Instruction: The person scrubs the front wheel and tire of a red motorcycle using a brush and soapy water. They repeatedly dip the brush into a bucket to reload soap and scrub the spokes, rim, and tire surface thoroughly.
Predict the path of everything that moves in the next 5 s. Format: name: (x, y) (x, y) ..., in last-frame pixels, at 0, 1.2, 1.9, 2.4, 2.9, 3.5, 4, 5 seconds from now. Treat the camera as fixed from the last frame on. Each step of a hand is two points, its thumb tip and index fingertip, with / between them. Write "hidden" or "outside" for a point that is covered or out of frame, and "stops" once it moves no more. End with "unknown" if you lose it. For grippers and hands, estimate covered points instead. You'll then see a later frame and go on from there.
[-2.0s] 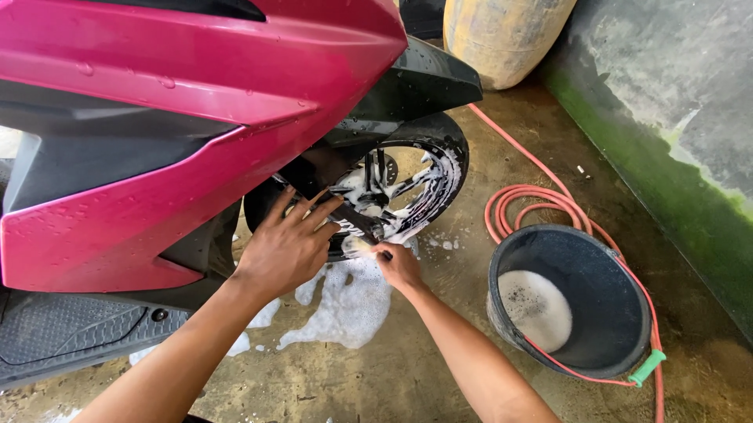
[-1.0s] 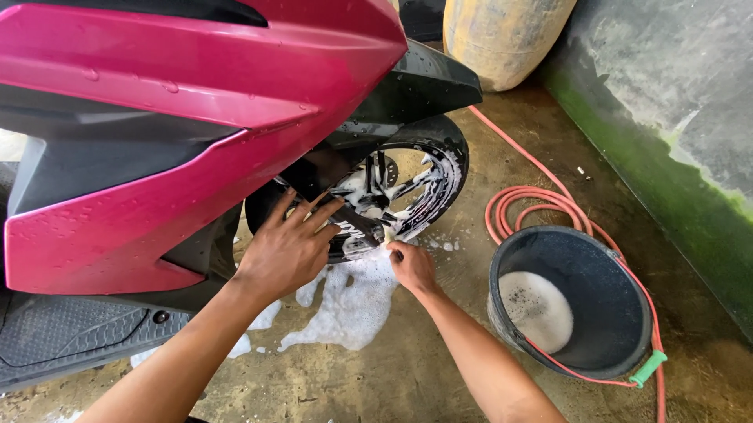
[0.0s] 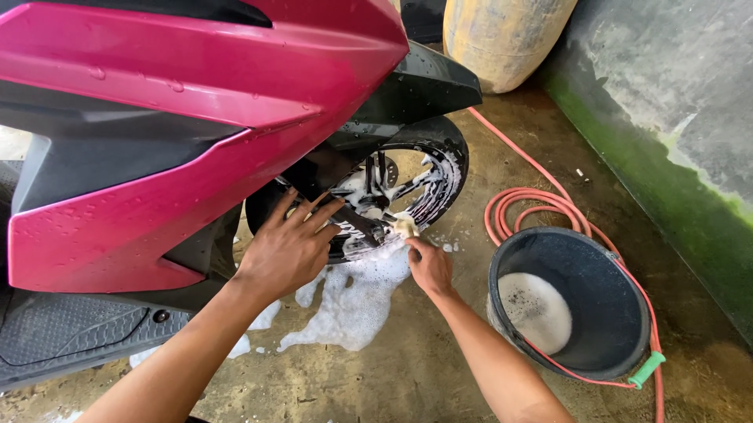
small scrubbing brush with black handle: (407, 234) (410, 231) (408, 232) (399, 240) (390, 243) (387, 247) (383, 249) (379, 250)
right hand: (412, 250)/(404, 243) (411, 252)/(403, 246) (413, 255)/(405, 249) (405, 260)/(395, 254) (391, 258)/(384, 254) (389, 256)/(382, 252) (385, 259)/(375, 255) (383, 258)/(374, 252)

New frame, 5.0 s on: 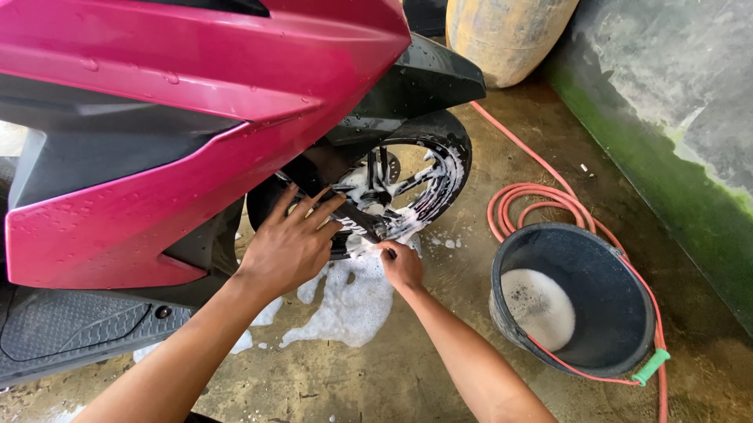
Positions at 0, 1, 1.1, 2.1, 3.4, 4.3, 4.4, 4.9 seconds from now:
small scrubbing brush with black handle: (381, 247) (387, 246) (382, 249) (405, 233) (414, 228) (412, 229) (404, 237) (403, 237)
right hand: (385, 255)/(376, 249) (393, 255)/(384, 252) (389, 258)/(381, 256) (414, 246)/(406, 242) (416, 249)/(409, 242) (418, 250)/(409, 242) (412, 257)/(402, 251) (412, 259)/(403, 253)

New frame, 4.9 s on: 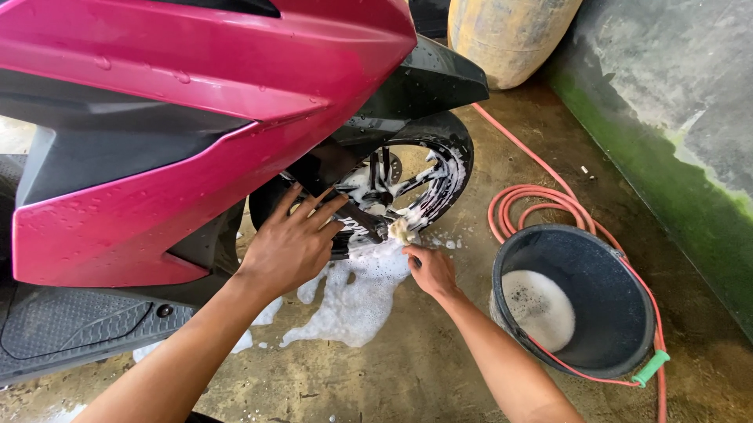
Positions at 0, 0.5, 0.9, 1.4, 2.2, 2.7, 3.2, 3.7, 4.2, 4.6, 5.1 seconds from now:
small scrubbing brush with black handle: (404, 239) (400, 238) (400, 237) (394, 240) (374, 248) (369, 251) (371, 252) (377, 247) (396, 239) (404, 234) (406, 235)
left hand: (327, 238)/(334, 224) (325, 239)/(334, 224) (323, 239)/(334, 223) (324, 238)/(335, 223) (326, 240)/(335, 223) (326, 240)/(335, 223) (327, 239)/(336, 222) (326, 241)/(336, 224) (324, 240)/(333, 224) (326, 248)/(337, 230) (343, 260)/(353, 241)
right hand: (412, 260)/(403, 254) (405, 259)/(395, 253) (407, 254)/(398, 250) (398, 255)/(389, 251) (383, 254)/(372, 248) (375, 263)/(366, 257) (375, 261)/(369, 256) (385, 258)/(376, 255) (402, 252)/(395, 247) (410, 250)/(402, 245) (413, 254)/(404, 250)

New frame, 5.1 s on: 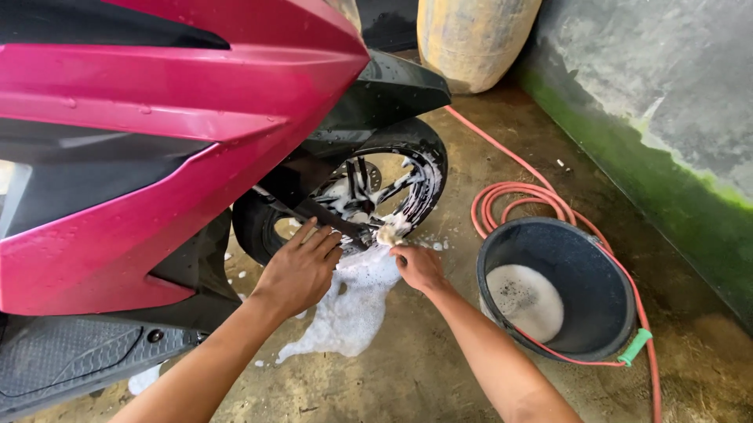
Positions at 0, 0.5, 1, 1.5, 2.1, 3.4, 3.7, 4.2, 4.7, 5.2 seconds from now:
small scrubbing brush with black handle: (391, 241) (401, 235) (406, 230) (398, 236) (400, 229) (420, 215) (429, 204) stops
left hand: (326, 269)/(334, 249) (329, 272)/(332, 252) (334, 271)/(334, 259) stops
right hand: (398, 258)/(389, 255) (409, 252)/(402, 251) (413, 247)/(404, 242) (407, 253)/(399, 249) (406, 252)/(396, 249) (426, 241)/(418, 233) (431, 224)/(423, 217) (438, 225)/(429, 221) stops

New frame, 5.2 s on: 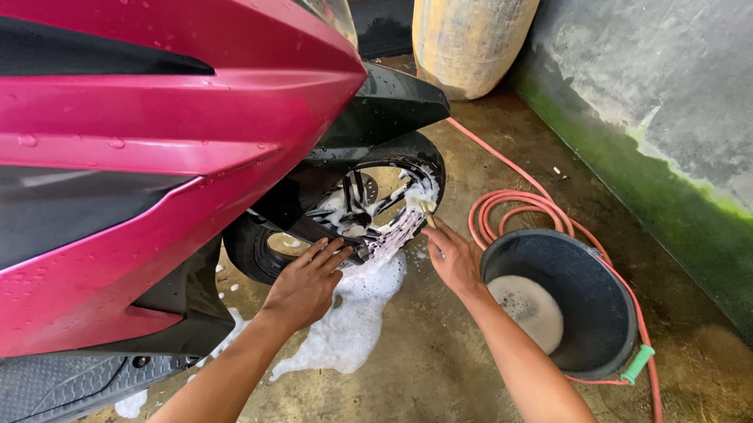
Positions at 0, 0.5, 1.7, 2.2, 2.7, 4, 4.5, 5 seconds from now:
small scrubbing brush with black handle: (427, 216) (414, 228) (403, 248) (416, 245) (411, 244) (428, 258) (422, 259) (417, 264)
black motorcycle front wheel: (342, 213) (342, 213) (332, 219) (325, 221) (331, 220) (333, 219) (327, 224) (313, 227)
left hand: (329, 291)/(327, 279) (330, 289)/(328, 279) (397, 261)/(386, 238) (382, 214)/(381, 208) (389, 212)/(389, 206) (384, 219)/(380, 210) (381, 231)/(382, 242) (367, 228)/(366, 221)
right hand: (431, 236)/(423, 231) (420, 253)/(409, 244) (410, 256)/(405, 249) (416, 249)/(409, 243) (411, 249)/(405, 244) (435, 266)/(427, 260) (429, 272)/(422, 265) (422, 281)/(416, 274)

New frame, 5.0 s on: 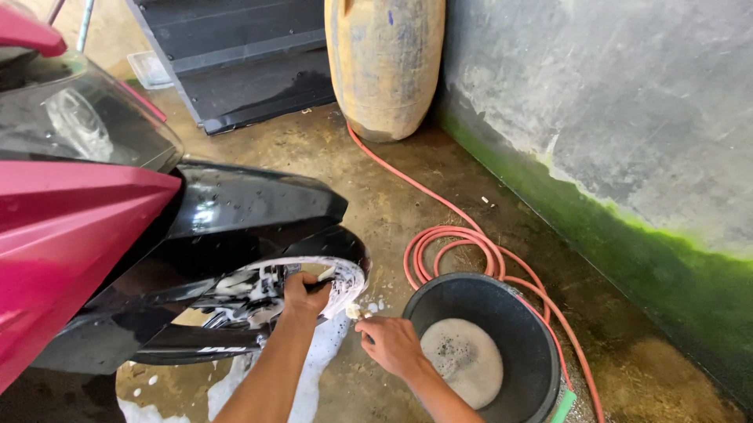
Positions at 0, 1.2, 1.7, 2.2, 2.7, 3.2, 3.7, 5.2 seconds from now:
small scrubbing brush with black handle: (358, 318) (354, 327) (454, 308) (462, 350) (463, 325) (473, 334) (477, 337) (313, 304)
black motorcycle front wheel: (245, 296) (224, 292) (218, 314) stops
left hand: (311, 281)/(310, 274) (308, 273)/(316, 257) (381, 307)/(380, 281) (349, 394)/(365, 361) (345, 397)/(363, 361) (354, 389)/(372, 352) (352, 388)/(370, 352) (258, 418)/(262, 372)
right hand: (366, 337)/(358, 330) (362, 341)/(355, 339) (468, 314)/(462, 303) (467, 341)/(463, 343) (473, 320)/(469, 322) (481, 329)/(477, 329) (482, 333)/(478, 332) (320, 306)/(324, 302)

